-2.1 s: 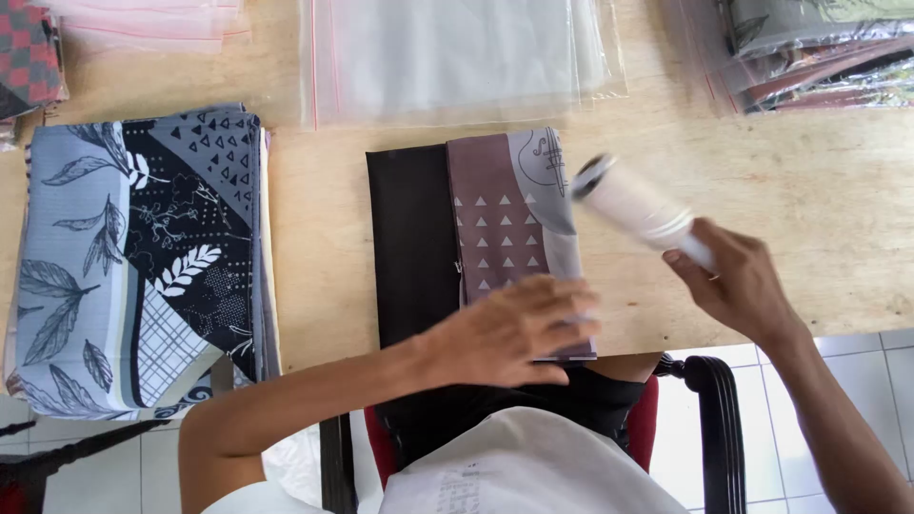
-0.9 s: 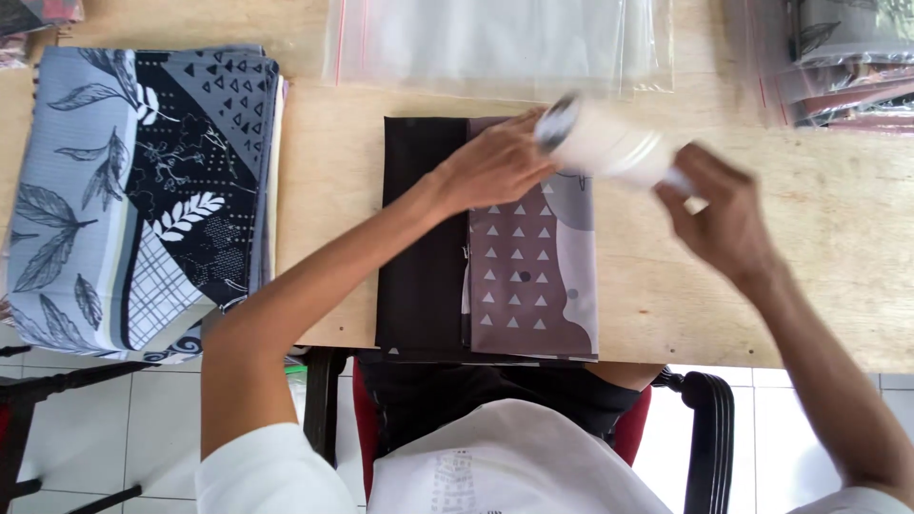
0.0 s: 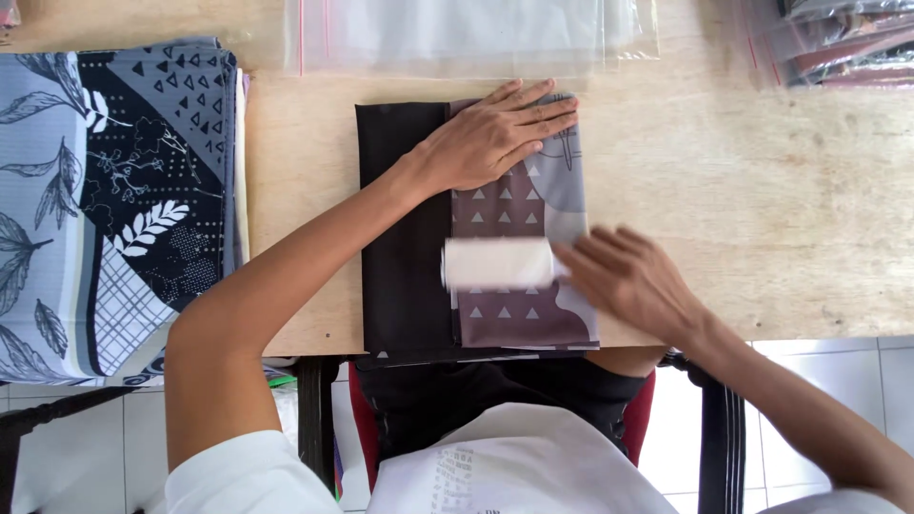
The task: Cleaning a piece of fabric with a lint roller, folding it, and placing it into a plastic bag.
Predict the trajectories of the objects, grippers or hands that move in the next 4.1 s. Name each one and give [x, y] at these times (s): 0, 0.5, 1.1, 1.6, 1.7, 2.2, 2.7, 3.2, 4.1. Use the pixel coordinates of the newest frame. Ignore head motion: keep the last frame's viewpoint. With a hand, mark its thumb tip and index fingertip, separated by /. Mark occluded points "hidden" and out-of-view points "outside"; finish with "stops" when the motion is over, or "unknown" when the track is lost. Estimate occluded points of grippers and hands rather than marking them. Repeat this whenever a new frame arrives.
white lint roller: [511, 264] [536, 238] [649, 309] [576, 143] [575, 116] [580, 145] [517, 102] [562, 110] [616, 266]
left hand: [544, 146]/[577, 115] [540, 146]/[576, 117] [603, 325]/[656, 355] [570, 346]/[631, 352] [568, 343]/[628, 351] [586, 391]/[648, 325] [568, 392]/[629, 332] [528, 161]/[559, 141] [540, 130]/[555, 116]
right hand: [561, 271]/[553, 251] [582, 265]/[586, 243] [689, 320]/[693, 300] [621, 157]/[623, 139] [616, 128]/[621, 112] [625, 168]/[628, 150] [561, 111]/[566, 92] [600, 142]/[613, 139] [661, 293]/[663, 266]

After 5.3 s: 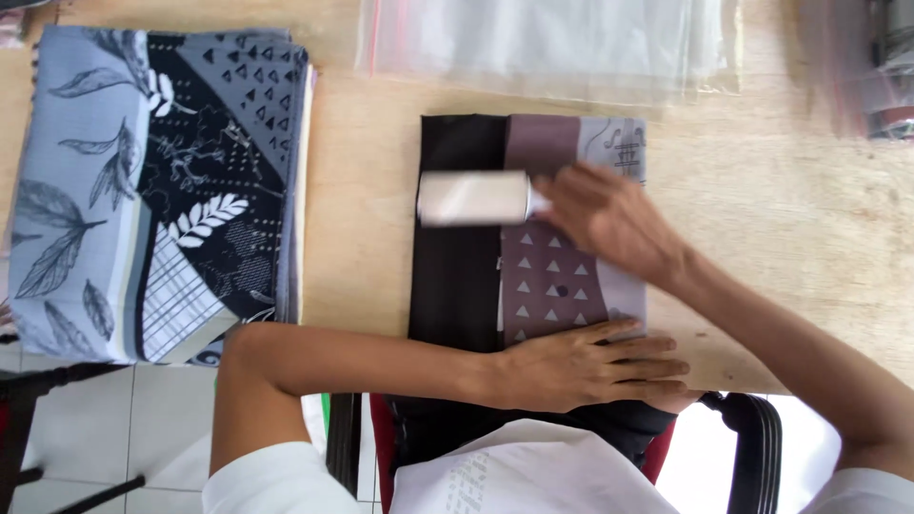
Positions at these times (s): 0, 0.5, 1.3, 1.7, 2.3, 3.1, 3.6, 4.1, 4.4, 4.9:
white lint roller: [488, 198] [482, 152] [477, 133] [463, 240] [458, 275] [439, 393] [438, 437] [662, 244] [634, 222] [677, 87]
left hand: [614, 378]/[681, 388] [602, 435]/[657, 363] [513, 280]/[520, 251] [509, 159]/[491, 161] [512, 177]/[491, 155] [511, 177]/[493, 153] [506, 170]/[491, 158] [567, 238]/[587, 228] [629, 412]/[691, 347] [623, 398]/[648, 368]
right hand: [541, 207]/[545, 197] [532, 189]/[526, 164] [528, 163]/[522, 145] [511, 257]/[522, 248] [503, 299]/[504, 278] [488, 404]/[482, 369] [486, 432]/[488, 398] [698, 279]/[698, 253] [684, 242]/[684, 221] [721, 126]/[724, 112]

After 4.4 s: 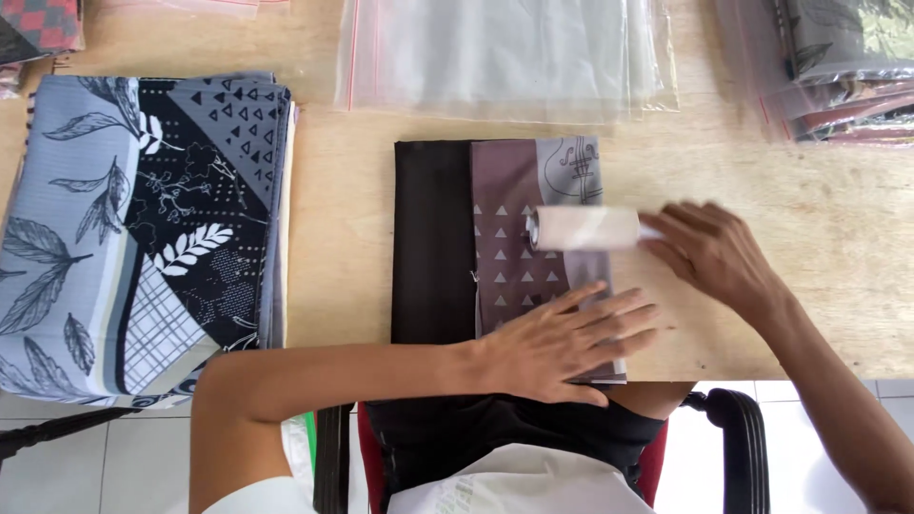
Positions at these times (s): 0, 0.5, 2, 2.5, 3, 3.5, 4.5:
white lint roller: [597, 228] [619, 107] [803, 272] [586, 130] [581, 195] [513, 156] [471, 378]
folded mauve, gray and black fabric: [503, 261] [503, 259] [619, 374] [518, 249] stops
left hand: [610, 408]/[657, 336] [602, 394]/[621, 361] outside [405, 149]/[411, 147] [530, 361]/[555, 304] [536, 404]/[559, 330] [485, 174]/[510, 154]
right hand: [642, 243]/[641, 224] [661, 138]/[663, 126] [802, 300]/[808, 254] [624, 167]/[637, 164] [645, 230]/[622, 226] [554, 172]/[560, 157] [518, 394]/[519, 366]

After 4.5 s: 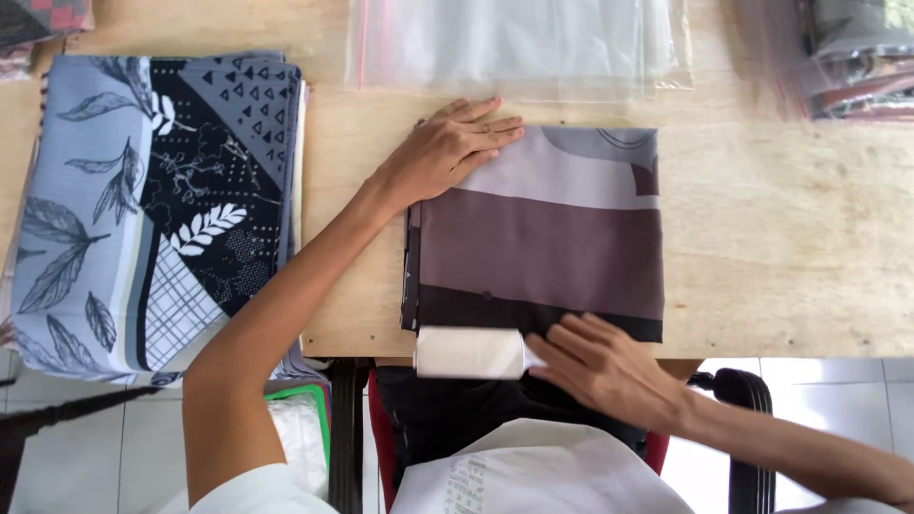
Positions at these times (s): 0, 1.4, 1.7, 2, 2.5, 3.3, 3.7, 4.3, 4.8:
white lint roller: [483, 353] [583, 326] [643, 331] [630, 325] [628, 324] [584, 308] [704, 303] [561, 289] [593, 271]
left hand: [497, 153]/[522, 132] [530, 311]/[532, 220] [532, 320]/[533, 220] [531, 321]/[532, 219] [532, 321]/[533, 220] [533, 321]/[535, 220] [528, 310]/[528, 206] [519, 309]/[519, 183] [517, 312]/[520, 186]
right hand: [528, 369]/[530, 342] [582, 386]/[568, 402] [632, 392]/[617, 412] [631, 383]/[613, 401] [633, 383]/[611, 397] [587, 362]/[578, 390] [680, 372]/[679, 377] [573, 370]/[580, 346] [603, 343]/[608, 323]

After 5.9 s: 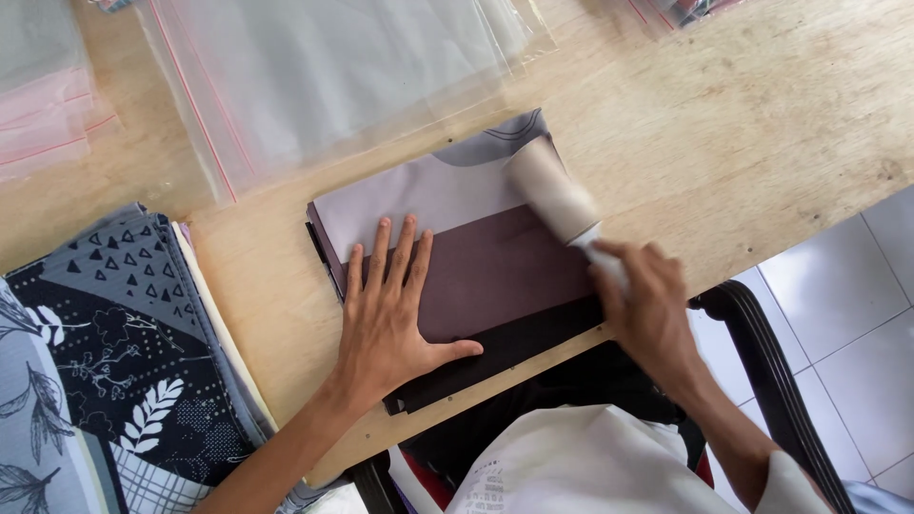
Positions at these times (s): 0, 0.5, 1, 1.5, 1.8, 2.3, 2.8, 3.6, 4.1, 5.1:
white lint roller: [561, 201] [604, 248] [609, 251] [625, 249] [599, 256] [647, 228] [641, 228] [645, 231] [598, 168] [527, 206]
left hand: [488, 347]/[428, 229] [489, 359]/[436, 233] [488, 360]/[437, 233] [488, 360]/[438, 235] [487, 360]/[437, 234] [486, 358]/[434, 234] [485, 360]/[433, 236] [485, 360]/[434, 237] [525, 188]/[557, 163] [524, 151]/[550, 130]
right hand: [597, 270]/[592, 249] [633, 314]/[635, 293] [636, 322]/[637, 300] [657, 325]/[660, 301] [636, 323]/[635, 302] [669, 299]/[678, 274] [670, 305]/[673, 285] [680, 304]/[681, 280] [595, 255]/[588, 227] [571, 203]/[569, 188]

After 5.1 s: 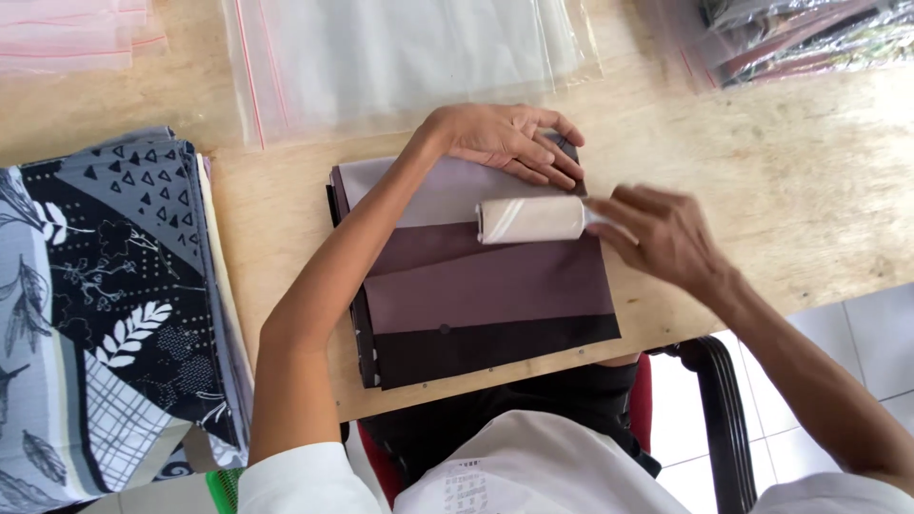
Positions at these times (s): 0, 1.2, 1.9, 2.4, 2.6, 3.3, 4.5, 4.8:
white lint roller: [544, 218] [575, 256] [577, 236] [573, 326] [592, 255] [600, 273] [648, 299] [634, 325]
right hand: [587, 225]/[588, 211] [628, 266]/[628, 244] [623, 245]/[631, 232] [621, 334]/[621, 316] [637, 280]/[639, 256] [652, 296]/[648, 276] [698, 331]/[695, 311] [682, 359]/[678, 338]

